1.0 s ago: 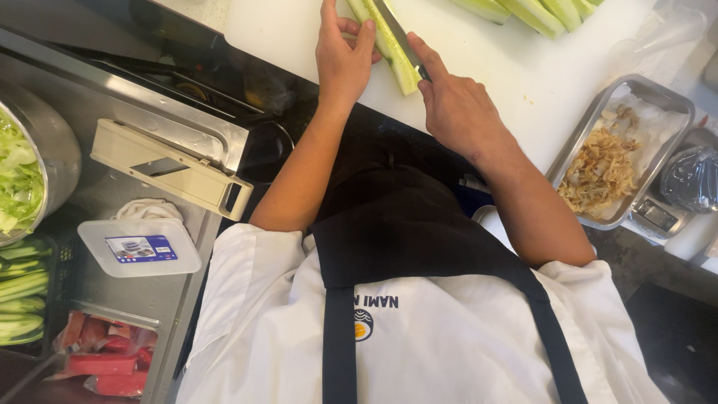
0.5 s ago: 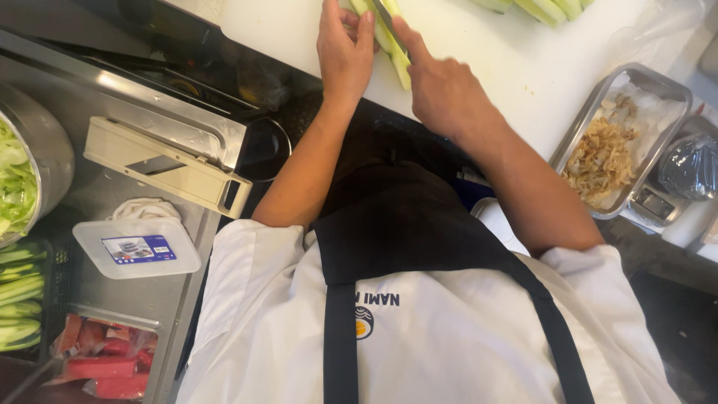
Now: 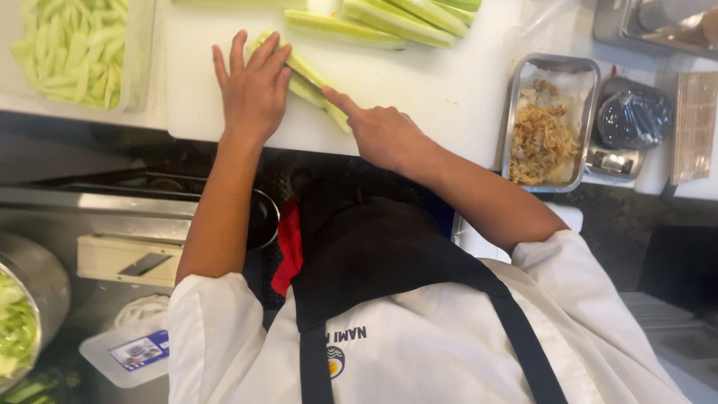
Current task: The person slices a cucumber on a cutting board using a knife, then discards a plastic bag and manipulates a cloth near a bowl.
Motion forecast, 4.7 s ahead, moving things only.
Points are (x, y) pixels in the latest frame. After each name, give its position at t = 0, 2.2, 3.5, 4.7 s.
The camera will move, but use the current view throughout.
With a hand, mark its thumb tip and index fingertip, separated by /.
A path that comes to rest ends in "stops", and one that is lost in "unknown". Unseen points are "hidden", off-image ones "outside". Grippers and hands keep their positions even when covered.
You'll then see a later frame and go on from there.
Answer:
black-handled kitchen knife: hidden (472, 116) hidden (464, 153)
peeled cucumber length: (305, 76) (438, 66) stops
peeled cucumber strip: hidden hidden (293, 92) (399, 98)
right hand: (356, 126)/(330, 82) (463, 171)/(485, 139) (337, 116)/(303, 89) (474, 194)/(483, 170)

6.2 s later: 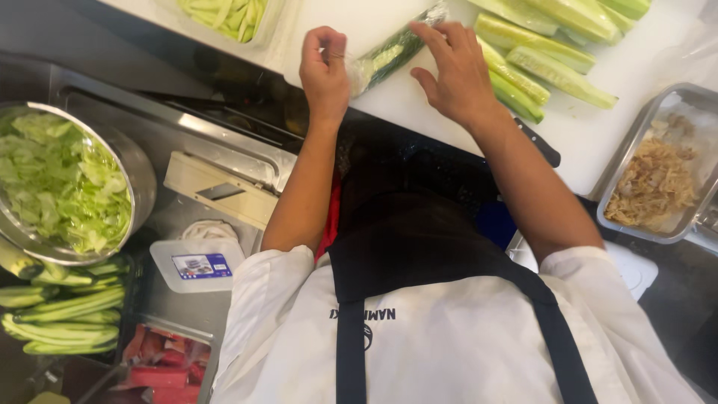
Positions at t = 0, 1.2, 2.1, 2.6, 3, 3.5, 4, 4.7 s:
dark-skinned cucumber half: (395, 52) (309, 242) outside outside outside outside outside outside
clear plastic wrap: (387, 56) (293, 245) outside outside outside outside outside outside
left hand: (343, 35)/(339, 39) (261, 276)/(272, 264) outside outside outside outside outside outside
right hand: (415, 73)/(411, 29) (331, 247)/(311, 214) outside outside outside outside outside outside

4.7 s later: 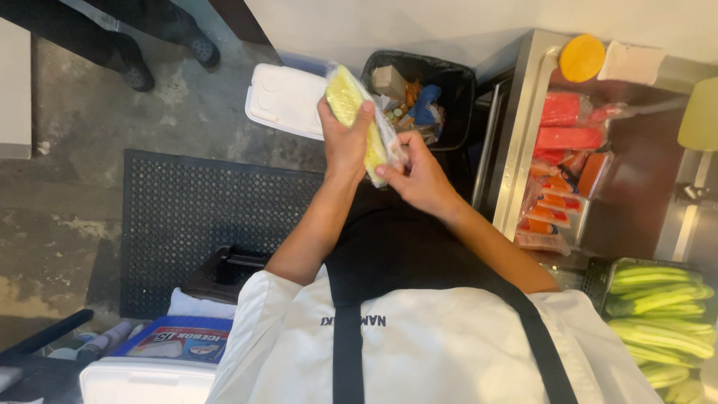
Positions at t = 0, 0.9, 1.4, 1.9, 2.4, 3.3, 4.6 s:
dark-skinned cucumber half: (357, 121) (417, 111) (477, 125) (573, 172) (547, 210) hidden hidden
clear plastic wrap: (379, 132) (400, 121) (440, 114) (429, 72) hidden hidden hidden
left hand: (372, 106)/(345, 89) (389, 72)/(402, 74) (410, 93)/(428, 92) (438, 87)/(419, 78) (504, 208)/(513, 208) (431, 350)/(445, 349) outside
right hand: (381, 166)/(392, 150) (412, 133)/(411, 104) (463, 129)/(464, 111) (582, 165)/(565, 146) (548, 218)/(565, 199) outside outside

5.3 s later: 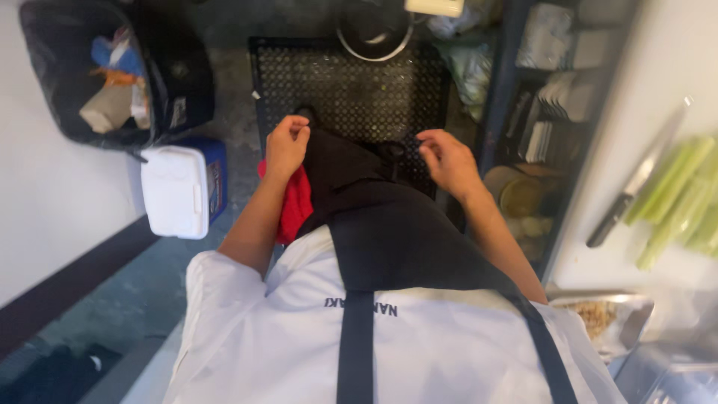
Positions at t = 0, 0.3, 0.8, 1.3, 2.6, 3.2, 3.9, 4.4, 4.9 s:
dark checked cloth: hidden hidden hidden hidden (394, 40) (381, 32) outside outside outside
left hand: (308, 127)/(306, 121) (244, 157)/(239, 153) (174, 135)/(173, 133) (304, 68)/(302, 61) (364, 25)/(360, 10) (327, 20)/(342, 10) outside outside outside
right hand: (421, 149)/(421, 135) (369, 140)/(370, 128) (324, 154)/(327, 149) (366, 131)/(366, 127) (411, 67)/(414, 64) (398, 67)/(398, 47) unknown

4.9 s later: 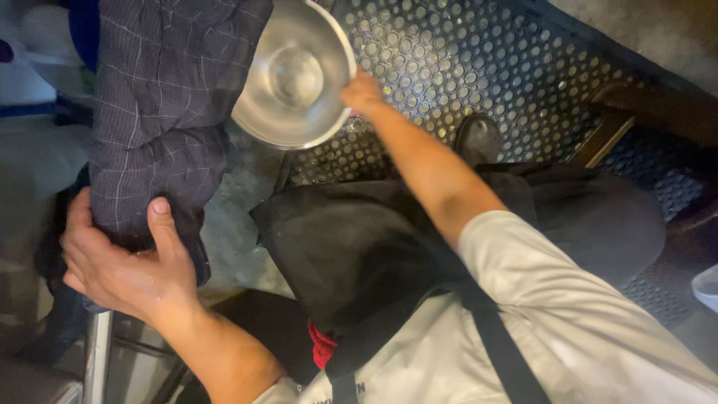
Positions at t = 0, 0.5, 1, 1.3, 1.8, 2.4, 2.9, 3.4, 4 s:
dark checked cloth: (168, 118) (166, 112) (181, 92) (183, 95) (179, 88) hidden hidden hidden hidden
empty steel bowl: (289, 74) (423, 33) (397, 56) (325, 79) (279, 64) (278, 72) stops
left hand: (172, 204)/(100, 199) (173, 223)/(91, 207) (156, 211)/(114, 217) (155, 212)/(115, 219) (152, 210)/(107, 216) (368, 324)/(274, 250) unknown
right hand: (343, 87)/(349, 69) (488, 45)/(485, 27) (448, 83)/(452, 59) (383, 97)/(385, 73) (333, 100)/(343, 71) (491, 167)/(482, 151) unknown

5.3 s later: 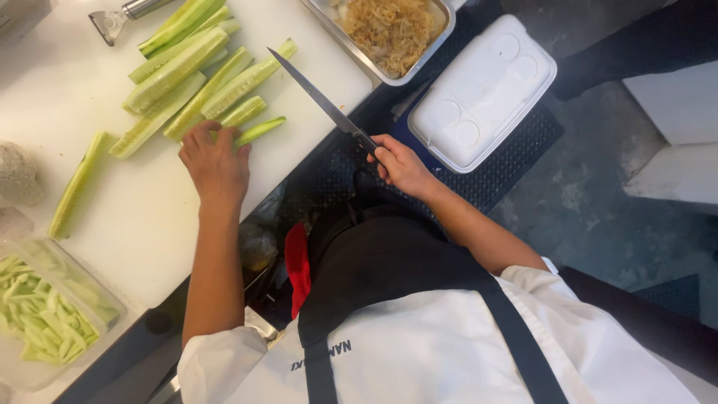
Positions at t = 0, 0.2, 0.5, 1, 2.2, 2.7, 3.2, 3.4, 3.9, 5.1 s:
black-handled kitchen knife: (328, 107) (325, 107) (344, 116) (338, 140) (321, 150) (295, 160) (279, 187) (266, 207) (313, 133) (355, 384)
peeled cucumber strip: (245, 137) (258, 146) (254, 137) (266, 146) (264, 150) (262, 157) (264, 155) (271, 146) (256, 160) (256, 160)
left hand: (249, 151)/(238, 135) (258, 158)/(249, 143) (262, 149)/(250, 132) (268, 155)/(263, 149) (264, 161)/(256, 158) (245, 187)/(237, 185) (245, 151)/(229, 159) (277, 153)/(260, 146) (166, 190)/(177, 196) outside
right hand: (376, 151)/(366, 143) (375, 147)/(364, 139) (376, 153)/(367, 145) (368, 167)/(354, 140) (355, 173)/(337, 150) (328, 182)/(308, 159) (308, 202)/(287, 182) (290, 217)/(265, 200) (325, 172)/(320, 144) (378, 387)/(366, 393)

